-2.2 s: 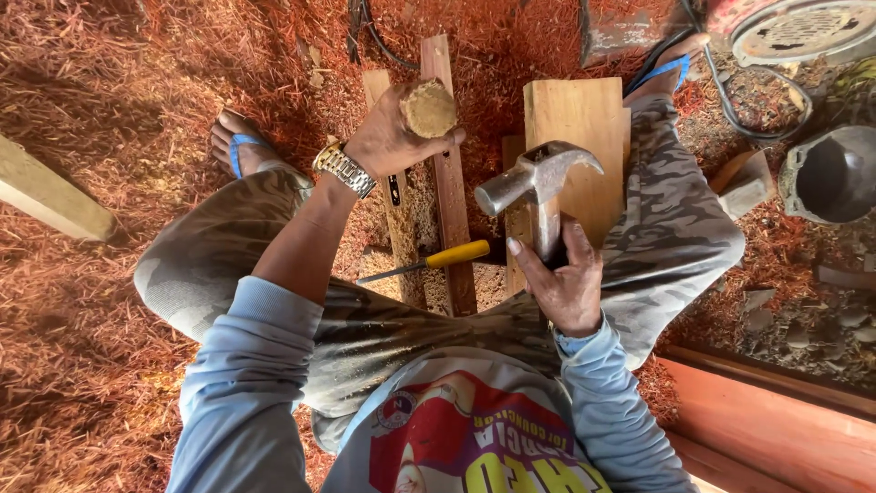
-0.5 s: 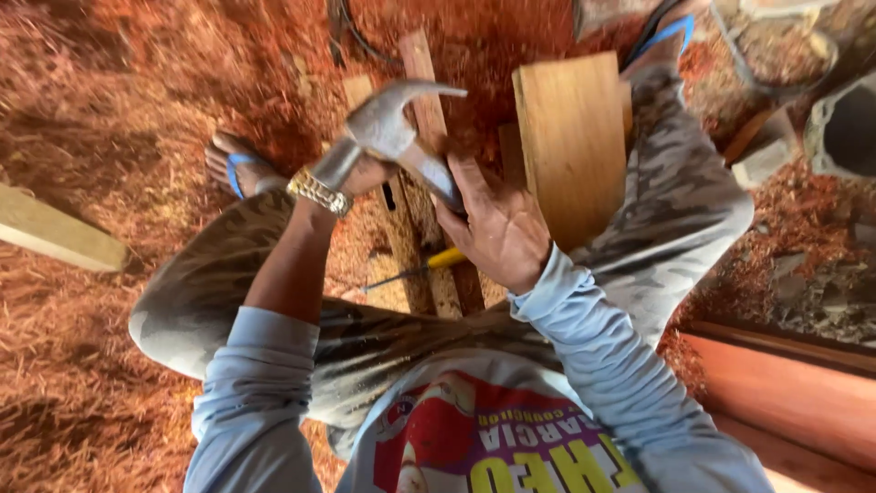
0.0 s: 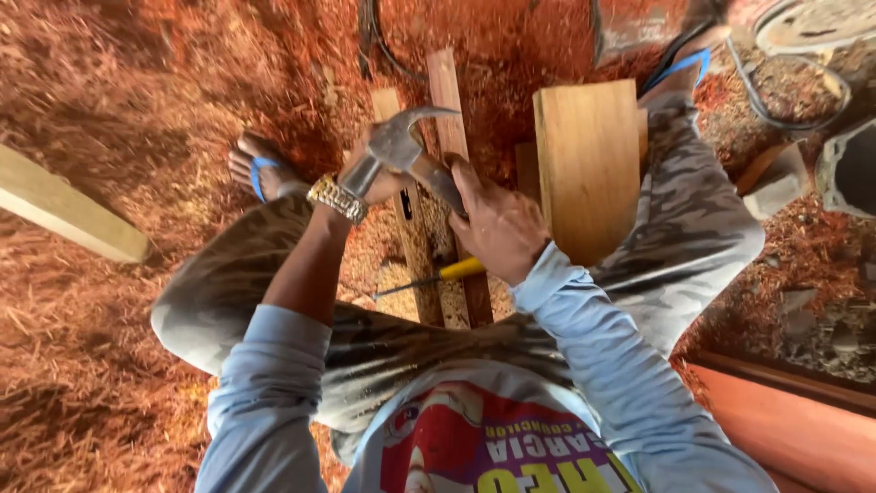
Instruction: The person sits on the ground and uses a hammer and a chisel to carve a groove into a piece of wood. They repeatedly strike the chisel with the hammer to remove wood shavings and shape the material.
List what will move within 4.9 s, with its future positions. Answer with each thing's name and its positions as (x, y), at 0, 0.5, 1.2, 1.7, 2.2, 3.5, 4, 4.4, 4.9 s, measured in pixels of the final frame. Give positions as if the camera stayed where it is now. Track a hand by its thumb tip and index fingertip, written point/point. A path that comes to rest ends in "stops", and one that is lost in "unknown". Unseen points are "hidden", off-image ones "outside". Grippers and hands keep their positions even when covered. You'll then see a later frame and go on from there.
steel claw hammer: (411, 156) (405, 153) (403, 135) (384, 150) (401, 166) (410, 168) (458, 162) (473, 149) (471, 150)
large wooden-handled chisel: hidden hidden hidden (374, 162) hidden hidden (386, 149) (398, 140) (409, 143)
left hand: (425, 169)/(415, 154) (423, 173)/(419, 157) (418, 167)/(418, 146) (418, 180)/(418, 161) (417, 179)/(417, 147) (410, 163)/(405, 145) (397, 148)/(399, 141) (431, 176)/(420, 141) (438, 187)/(436, 151)
right hand: (452, 214)/(454, 153) (444, 206)/(443, 151) (445, 187)/(445, 146) (434, 201)/(434, 144) (442, 211)/(441, 166) (451, 212)/(453, 163) (469, 216)/(484, 187) (473, 201)/(489, 174) (477, 202)/(488, 187)

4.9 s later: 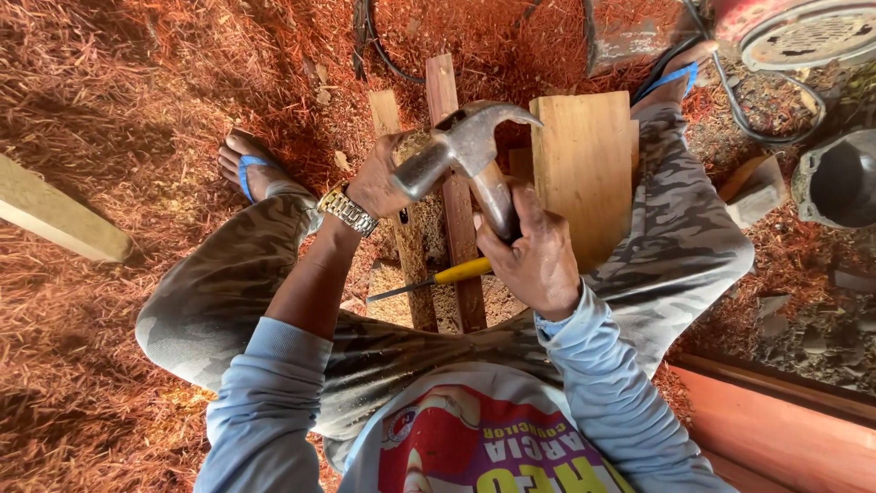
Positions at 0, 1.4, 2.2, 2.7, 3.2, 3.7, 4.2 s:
steel claw hammer: (479, 164) (411, 188) (414, 185) (434, 168) (425, 172) (411, 177) (445, 169)
large wooden-handled chisel: (412, 149) hidden hidden (410, 175) (413, 181) hidden hidden
left hand: (440, 195)/(439, 159) (386, 177)/(437, 155) (425, 194)/(432, 154) (430, 189)/(429, 146) (439, 207)/(442, 189) (425, 181)/(427, 143) (418, 180)/(419, 153)
right hand: (483, 217)/(494, 203) (449, 237)/(452, 177) (455, 223)/(451, 181) (456, 220)/(462, 196) (455, 223)/(458, 175) (451, 220)/(452, 173) (454, 218)/(467, 193)

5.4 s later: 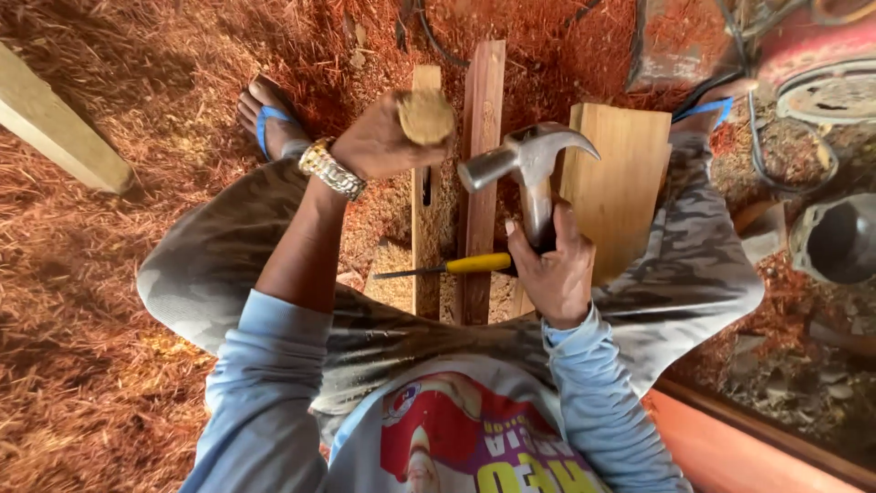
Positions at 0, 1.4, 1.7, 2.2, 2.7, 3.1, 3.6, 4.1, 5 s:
steel claw hammer: (535, 173) (560, 186) (561, 189) (552, 208) (572, 215) (550, 225) (497, 204) (454, 212) (451, 207)
large wooden-handled chisel: (426, 119) (432, 166) (436, 138) (451, 155) (461, 171) (455, 182) (439, 200) (418, 212) hidden
left hand: (447, 190)/(450, 153) (440, 195)/(448, 155) (455, 168)/(459, 131) (484, 190)/(477, 134) (466, 218)/(481, 156) (452, 220)/(480, 213) (452, 218)/(462, 185) (440, 207)/(450, 197) (449, 224)/(472, 199)
right hand: (512, 230)/(537, 229) (525, 246)/(556, 229) (528, 252)/(559, 233) (522, 261)/(554, 244) (539, 263)/(597, 240) (532, 264)/(560, 242) (507, 256)/(522, 221) (484, 264)/(506, 212) (485, 256)/(495, 213)

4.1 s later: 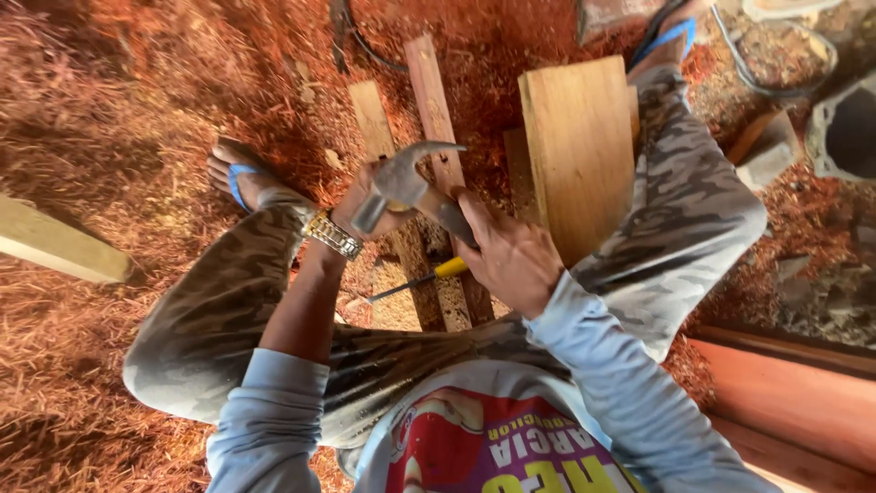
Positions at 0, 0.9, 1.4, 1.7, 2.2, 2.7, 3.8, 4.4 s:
steel claw hammer: (415, 192) (415, 187) (423, 197) (443, 179) (431, 165) (417, 184) (433, 179) (456, 162)
large wooden-handled chisel: (397, 200) hidden hidden (390, 152) (409, 177) hidden hidden (398, 161)
left hand: (417, 189)/(426, 176) (422, 204)/(440, 172) (411, 182)/(423, 155) (401, 159)/(411, 133) (421, 167)/(427, 163) (423, 185)/(440, 147) (412, 183)/(419, 167) (434, 203)/(392, 138)
right hand: (461, 235)/(465, 177) (462, 227)/(460, 180) (456, 240)/(455, 191) (477, 221)/(477, 185) (469, 211)/(470, 193) (458, 225)/(457, 173) (467, 218)/(478, 188) (472, 206)/(475, 165)

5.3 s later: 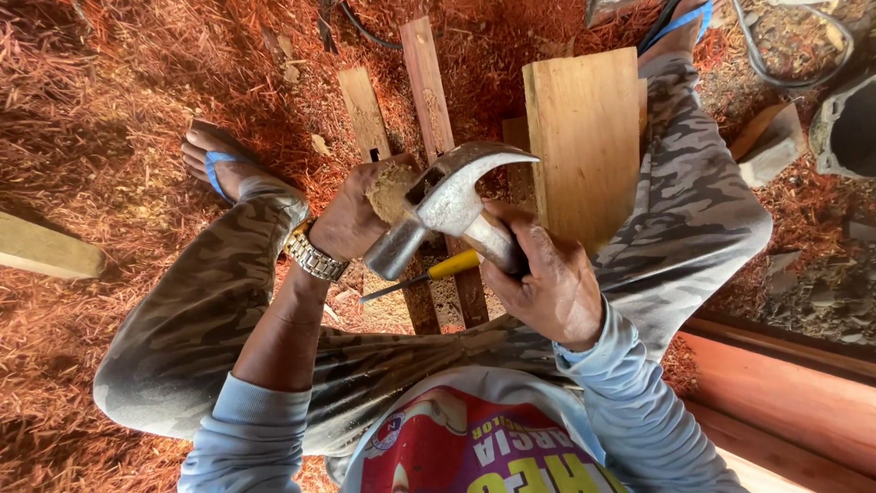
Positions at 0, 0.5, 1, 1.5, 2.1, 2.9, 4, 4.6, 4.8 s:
steel claw hammer: (460, 212) (456, 213) (455, 223) (420, 235) (399, 237) (421, 218) (470, 264) (434, 197) (433, 202)
large wooden-handled chisel: (391, 190) (402, 192) (397, 214) hidden hidden hidden (394, 206) (378, 162) (374, 144)
left hand: (428, 233)/(412, 163) (435, 232)/(439, 170) (429, 246)/(431, 183) (407, 250)/(423, 200) (394, 232)/(412, 172) (384, 227)/(407, 179) (414, 225)/(418, 189) (399, 168)/(400, 152) (383, 139)/(382, 124)
right hand: (487, 260)/(493, 202) (484, 261)/(488, 204) (487, 267)/(490, 212) (465, 278)/(461, 205) (456, 277)/(448, 223) (459, 259)/(454, 204) (451, 277)/(478, 233) (467, 242)/(475, 198) (458, 242)/(475, 213)

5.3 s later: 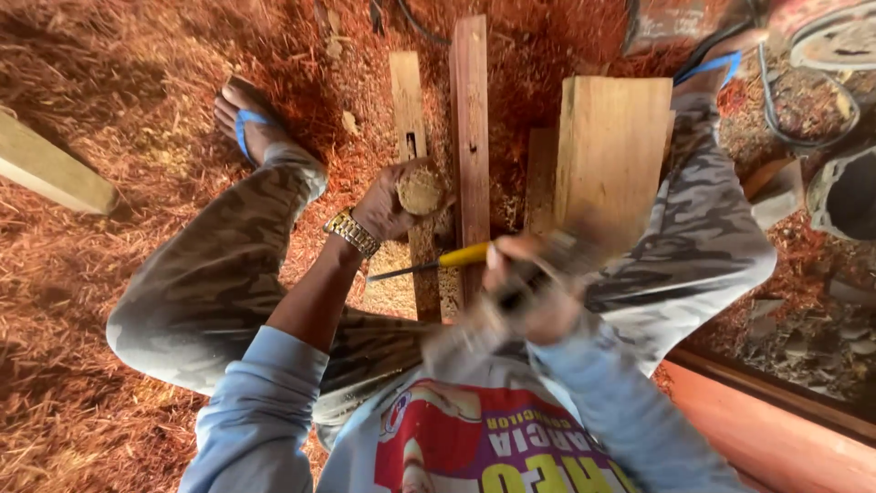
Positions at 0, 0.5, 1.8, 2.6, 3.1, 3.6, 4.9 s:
steel claw hammer: (520, 290) (500, 242) (458, 198) (512, 188) (449, 190) (582, 191) (646, 219)
large wooden-handled chisel: (420, 192) (423, 186) hidden (427, 164) (411, 154) (487, 148) (460, 248)
thin yellow-handled chisel: (441, 262) (441, 262) (441, 262) (441, 262) (441, 262) (441, 262) (423, 283)
left hand: (422, 184)/(438, 171) (445, 205)/(435, 157) (442, 203)/(449, 159) (450, 197)/(450, 139) (433, 188)/(439, 143) (503, 189)/(501, 141) (485, 282)/(471, 276)
right hand: (503, 289)/(509, 256) (505, 272)/(525, 251) (481, 243)/(496, 229) (500, 239)/(523, 222) (471, 238)/(488, 206) (563, 245)/(564, 244) (587, 241)/(605, 238)

